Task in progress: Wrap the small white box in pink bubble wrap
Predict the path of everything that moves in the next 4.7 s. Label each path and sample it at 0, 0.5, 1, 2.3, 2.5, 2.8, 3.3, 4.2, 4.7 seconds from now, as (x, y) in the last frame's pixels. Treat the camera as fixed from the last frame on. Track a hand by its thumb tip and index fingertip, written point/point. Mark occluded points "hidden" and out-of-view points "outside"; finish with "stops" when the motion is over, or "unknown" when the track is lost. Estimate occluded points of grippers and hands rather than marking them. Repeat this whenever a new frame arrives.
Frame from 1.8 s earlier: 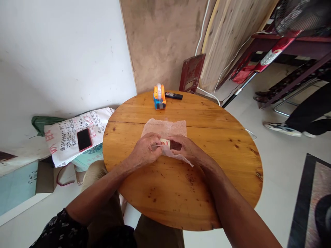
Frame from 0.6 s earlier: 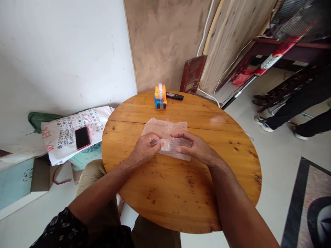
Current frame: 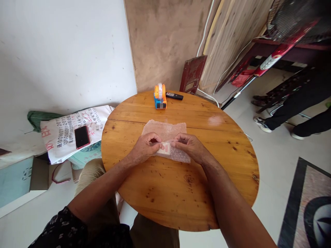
pink bubble wrap sheet: (166, 140) (166, 140) (164, 139) (161, 138) (162, 139) (163, 138) (170, 139) (173, 142) (173, 143)
left hand: (162, 145)/(160, 144) (160, 143)/(161, 142) (160, 143)/(160, 142) (151, 146)/(145, 144) (154, 146)/(149, 146) (155, 144)/(153, 144) (160, 149)/(161, 147) (161, 150)/(167, 148) (162, 149)/(164, 149)
right hand: (171, 144)/(176, 145) (172, 144)/(176, 145) (175, 143)/(169, 143) (164, 148)/(158, 145) (164, 149)/(158, 144) (164, 148)/(159, 147) (166, 149)/(161, 142) (176, 141)/(175, 133) (186, 154)/(190, 159)

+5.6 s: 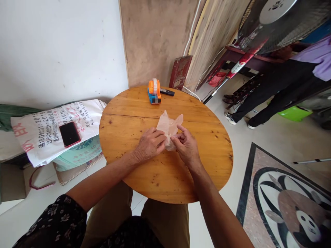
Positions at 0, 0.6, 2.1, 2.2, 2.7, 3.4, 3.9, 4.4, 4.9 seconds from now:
small white box with red logo: (168, 143) (167, 142) (165, 137) (164, 137) (164, 137) (164, 137) (166, 138) stops
left hand: (163, 140)/(166, 140) (163, 141)/(168, 135) (164, 143)/(163, 140) (165, 143)/(163, 140) (165, 143)/(163, 139) (166, 142)/(164, 139) (167, 142)/(171, 136) (167, 141)/(171, 137) (167, 142)/(174, 134)
right hand: (172, 136)/(176, 125) (171, 139)/(168, 129) (174, 127)/(168, 126) (177, 125)/(172, 125) (173, 125)/(167, 122) (169, 124)/(166, 124) (166, 126)/(164, 121) (170, 122)/(171, 121) (165, 122)/(168, 123)

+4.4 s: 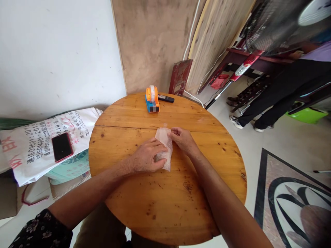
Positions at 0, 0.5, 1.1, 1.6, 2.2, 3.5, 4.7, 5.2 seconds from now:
pink bubble wrap sheet: (164, 147) (164, 147) (164, 145) (163, 150) (162, 157) (161, 157) (158, 156) (157, 156)
left hand: (164, 159)/(169, 153) (164, 160)/(172, 150) (162, 158)/(168, 153) (160, 155)/(158, 144) (157, 157)/(154, 153) (162, 154)/(161, 153) (162, 155)/(159, 151) (160, 153)/(159, 151)
right hand: (168, 133)/(169, 132) (162, 134)/(166, 135) (163, 132)/(167, 132) (165, 145)/(166, 144) (170, 162)/(162, 159) (165, 151)/(164, 149) (162, 150)/(157, 151) (163, 151)/(156, 149)

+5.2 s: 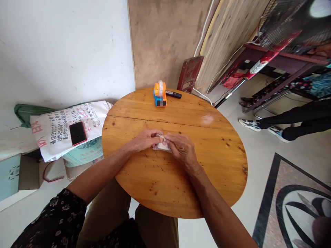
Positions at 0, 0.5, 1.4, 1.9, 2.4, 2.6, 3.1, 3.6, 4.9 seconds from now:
pink bubble wrap sheet: (162, 144) (162, 143) (163, 141) (163, 141) (163, 141) (163, 142) (163, 142) (165, 144) (176, 150)
small white box with red logo: (163, 144) (163, 142) (165, 140) (165, 141) (165, 141) (165, 141) (164, 141) (167, 146) (176, 156)
left hand: (165, 141)/(165, 140) (165, 139)/(166, 138) (163, 136)/(163, 129) (162, 135)/(162, 128) (161, 134)/(161, 129) (158, 131)/(158, 127) (161, 135)/(161, 131) (165, 144)/(167, 131) (169, 151)/(175, 146)
right hand: (168, 140)/(162, 138) (169, 145)/(163, 140) (165, 145)/(166, 132) (165, 146)/(165, 135) (167, 144)/(168, 134) (170, 142)/(170, 136) (167, 141)/(166, 137) (174, 137)/(171, 138) (193, 129)/(189, 129)

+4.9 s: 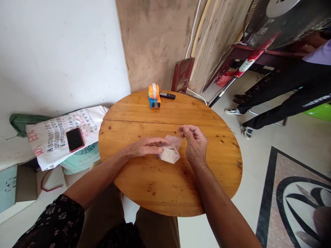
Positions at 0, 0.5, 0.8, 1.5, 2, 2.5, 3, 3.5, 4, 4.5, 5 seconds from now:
pink bubble wrap sheet: (170, 149) (167, 147) (166, 146) (169, 141) (168, 140) (165, 142) (164, 137) (164, 144) (164, 141) (159, 150) (160, 148)
small white box with red logo: (169, 154) (164, 149) stops
left hand: (164, 150)/(169, 145) (158, 141)/(165, 130) (159, 142)/(166, 128) (153, 131)/(157, 124) (163, 142)/(153, 142) (146, 131)/(144, 133) (144, 125)/(142, 127) (146, 133)/(147, 134) (148, 140)/(153, 134) (147, 167)/(154, 161) (154, 154)/(159, 133)
right hand: (185, 127)/(182, 128) (184, 130)/(183, 129) (168, 137)/(171, 139) (180, 129)/(184, 137) (177, 130)/(175, 132) (180, 128)/(180, 132) (185, 134)/(186, 131) (184, 138)/(179, 140) (175, 142)/(168, 135) (175, 142)/(172, 147) (173, 145)/(170, 130)

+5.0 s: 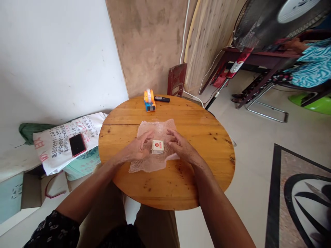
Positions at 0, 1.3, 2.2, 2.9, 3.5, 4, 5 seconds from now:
small white box with red logo: (158, 147) (158, 147) (158, 147) (190, 140) (159, 137) (155, 143) (155, 143)
left hand: (149, 152)/(154, 133) (157, 166)/(160, 139) (152, 155)/(154, 142) (152, 160)/(154, 143) (152, 159)/(153, 133) (148, 153)/(153, 132) (145, 160)/(150, 148)
right hand: (167, 144)/(164, 130) (174, 145)/(170, 137) (168, 140)/(165, 134) (188, 141)/(191, 129) (162, 142)/(164, 131) (158, 149)/(157, 134) (170, 132)/(167, 131)

